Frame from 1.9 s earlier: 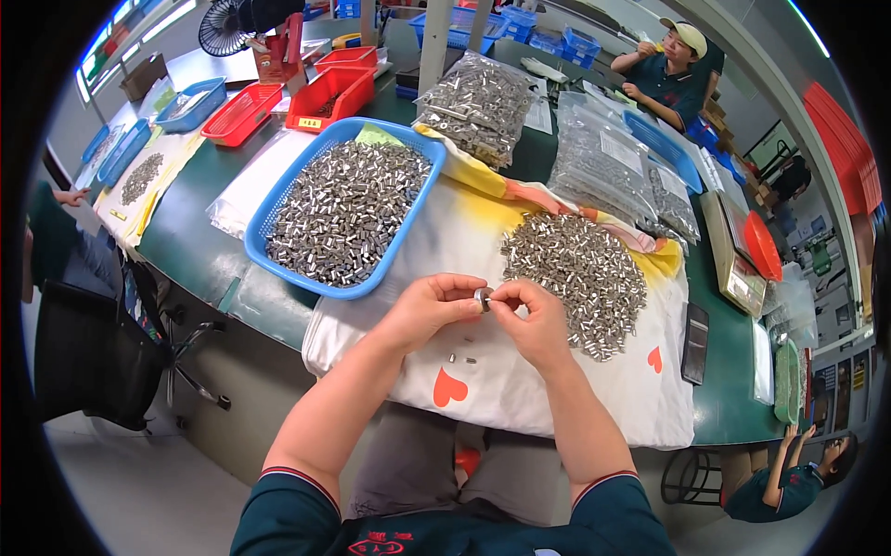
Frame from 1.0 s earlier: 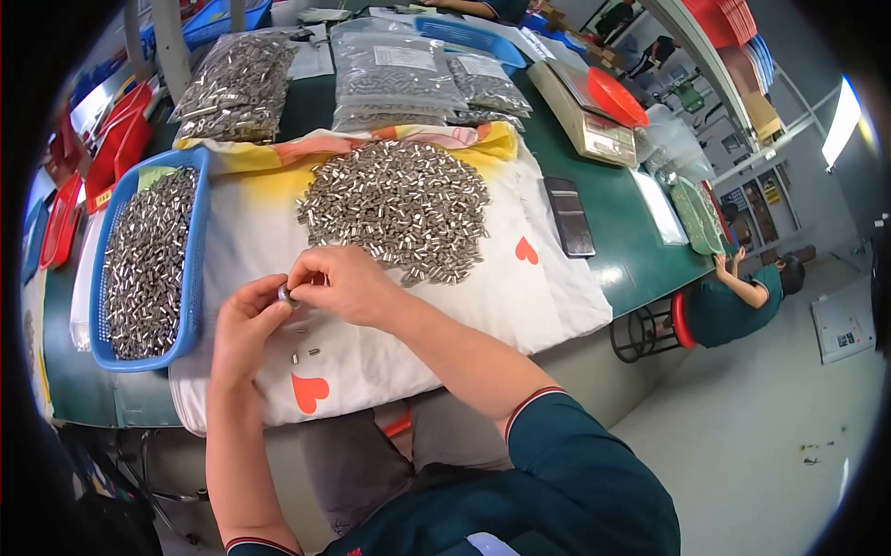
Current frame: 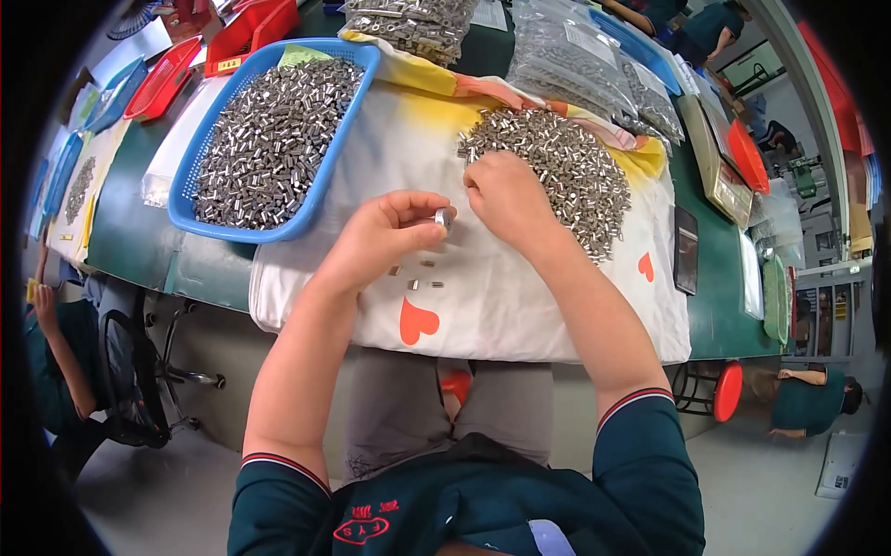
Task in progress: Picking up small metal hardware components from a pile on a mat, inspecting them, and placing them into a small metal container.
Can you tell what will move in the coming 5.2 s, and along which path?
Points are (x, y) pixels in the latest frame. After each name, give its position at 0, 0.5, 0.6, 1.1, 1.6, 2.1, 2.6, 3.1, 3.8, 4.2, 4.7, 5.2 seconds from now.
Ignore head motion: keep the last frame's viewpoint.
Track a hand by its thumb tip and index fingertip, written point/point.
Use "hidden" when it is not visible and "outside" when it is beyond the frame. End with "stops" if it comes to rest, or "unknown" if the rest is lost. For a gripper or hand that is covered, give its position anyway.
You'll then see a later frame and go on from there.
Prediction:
right hand: (478, 185)/(477, 181) (459, 218)/(457, 212) (459, 220)/(458, 212) (499, 189)/(500, 181) (482, 198)/(485, 195) (459, 221)/(459, 212) (482, 200)/(481, 193) (483, 189)/(486, 188) (458, 221)/(457, 212) (493, 212)/(496, 195) (666, 236)/(702, 230) (671, 236)/(708, 234)

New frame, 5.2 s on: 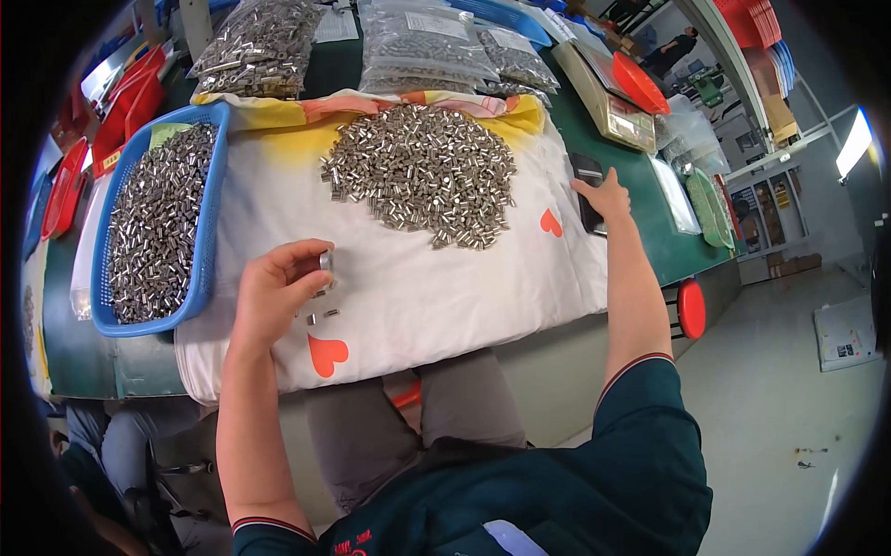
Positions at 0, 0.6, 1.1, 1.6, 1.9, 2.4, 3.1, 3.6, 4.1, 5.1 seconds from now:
round metal ring gauge: (327, 261) (333, 286) (336, 284) (340, 270) (351, 292) (312, 229) (317, 228) (318, 231) (337, 259) (332, 230)
left hand: (325, 275)/(326, 247) (331, 302)/(337, 271) (334, 297)/(337, 268) (340, 286)/(341, 257) (349, 305)/(351, 278) (306, 244)/(309, 217) (313, 240)/(315, 218) (316, 245)/(319, 220) (328, 272)/(336, 248) (326, 244)/(332, 221)
right hand: (572, 183)/(612, 169) (423, 223)/(412, 169) (422, 145)/(427, 103) (390, 231)/(391, 226) (383, 231)/(388, 228) (333, 229)/(330, 220) (332, 234)/(332, 227) (334, 235)/(334, 228) (360, 197)/(358, 192) (348, 203)/(347, 197)

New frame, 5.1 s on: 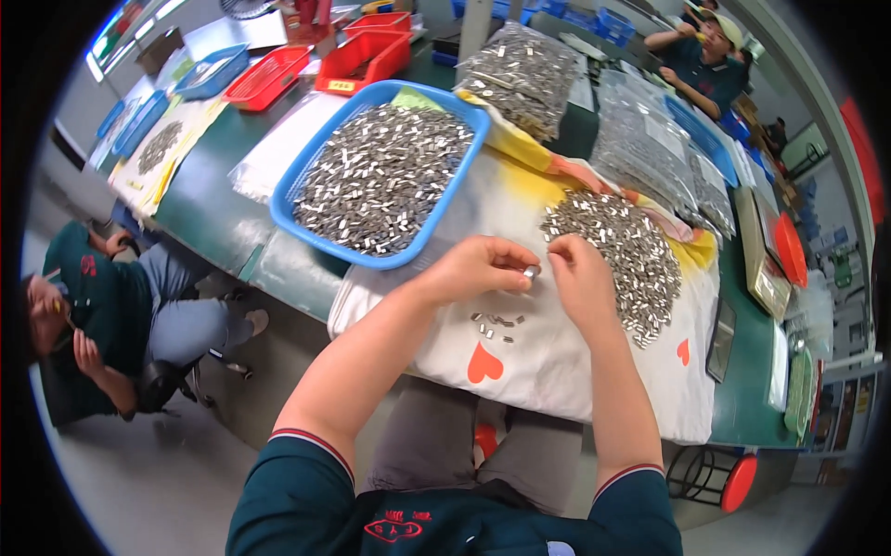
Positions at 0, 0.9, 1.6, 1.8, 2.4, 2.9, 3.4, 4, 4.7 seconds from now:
round metal ring gauge: (532, 272) (546, 249) (524, 278) (531, 295) (525, 294) (515, 259) (505, 254) (517, 273) (519, 272)
left hand: (524, 281)/(534, 264) (538, 264)/(542, 243) (517, 290)/(525, 272) (523, 307)/(536, 288) (518, 306)/(530, 285) (510, 268)/(518, 249) (496, 266)/(506, 246) (509, 281)/(519, 263) (513, 281)/(523, 264)
right hand: (553, 258)/(554, 252) (550, 263)/(554, 258) (545, 260)/(548, 252) (555, 258)/(556, 253) (554, 269)/(551, 264) (539, 263)/(539, 257) (524, 269)/(528, 265) (555, 263)/(556, 253) (567, 273)/(566, 272)

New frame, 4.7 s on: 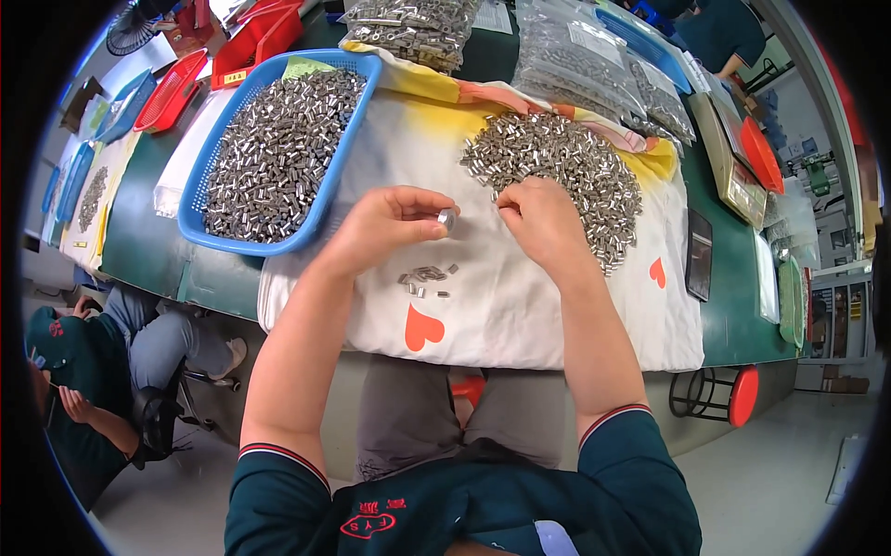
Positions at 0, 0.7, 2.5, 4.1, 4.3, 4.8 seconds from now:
round metal ring gauge: (447, 218) (445, 212) (437, 222) hidden hidden (361, 326)
left hand: (441, 230)/(451, 209) (438, 221)/(445, 201) (423, 233)/(438, 208) (464, 228)/(469, 202) (479, 223)/(483, 197) (360, 350)/(363, 314)
right hand: (506, 207)/(506, 207) (458, 221)/(458, 212) (741, 305)/(742, 300) (732, 317)/(733, 309) (736, 316)/(734, 311) (543, 384)/(536, 391)

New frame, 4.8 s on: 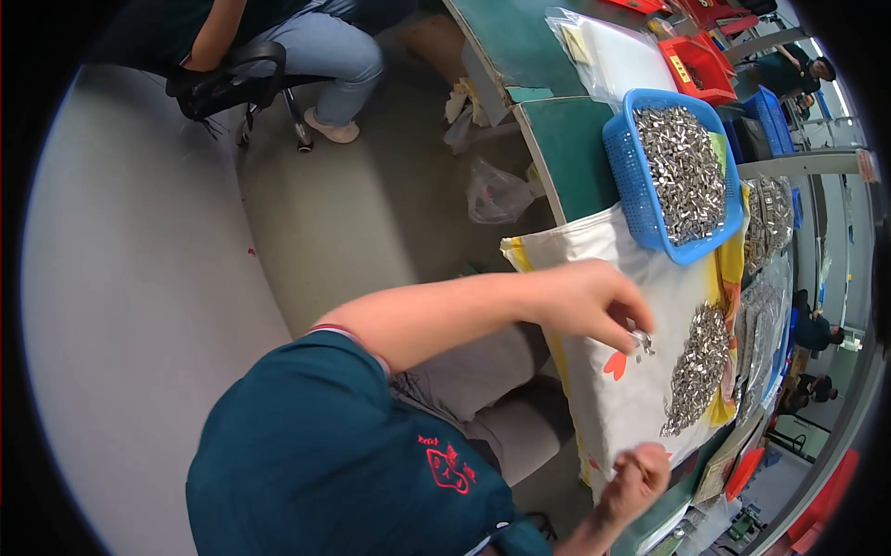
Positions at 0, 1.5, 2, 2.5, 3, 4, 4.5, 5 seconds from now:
round metal ring gauge: (642, 338) (448, 309) (537, 321) (679, 316) (654, 357) (666, 338) (669, 333) (663, 332)
left hand: (626, 348)/(642, 331) (441, 307)/(457, 294) (533, 314)/(547, 305) (682, 308)/(689, 304) (651, 359)/(655, 358) (667, 336)/(672, 330) (667, 334)/(673, 328) (657, 335)/(665, 328)
right hand: (629, 457)/(636, 459) (552, 456)/(553, 453) (522, 466)/(523, 459) (646, 426)/(651, 415) (652, 395)/(654, 396) (675, 347)/(679, 342) (671, 348)/(678, 349) (668, 351)/(673, 348)

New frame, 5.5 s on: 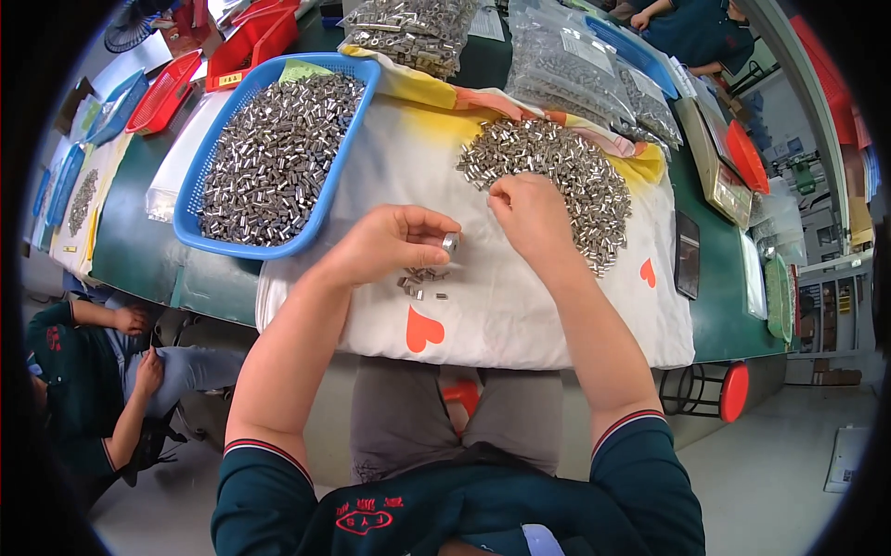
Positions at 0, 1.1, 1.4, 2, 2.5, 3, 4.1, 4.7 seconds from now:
round metal ring gauge: (451, 243) (442, 222) (443, 222) (448, 230) (446, 227) stops
left hand: (441, 260)/(455, 232) (436, 232)/(444, 208) (435, 233)/(443, 210) (440, 244)/(450, 219) (442, 239)/(452, 216) stops
right hand: (498, 198)/(499, 200) (458, 220)/(455, 215) (460, 231)/(460, 224) (489, 201)/(491, 194) (476, 205)/(477, 203) (461, 227)/(462, 220) (491, 218)/(492, 217) (464, 234)/(466, 226)

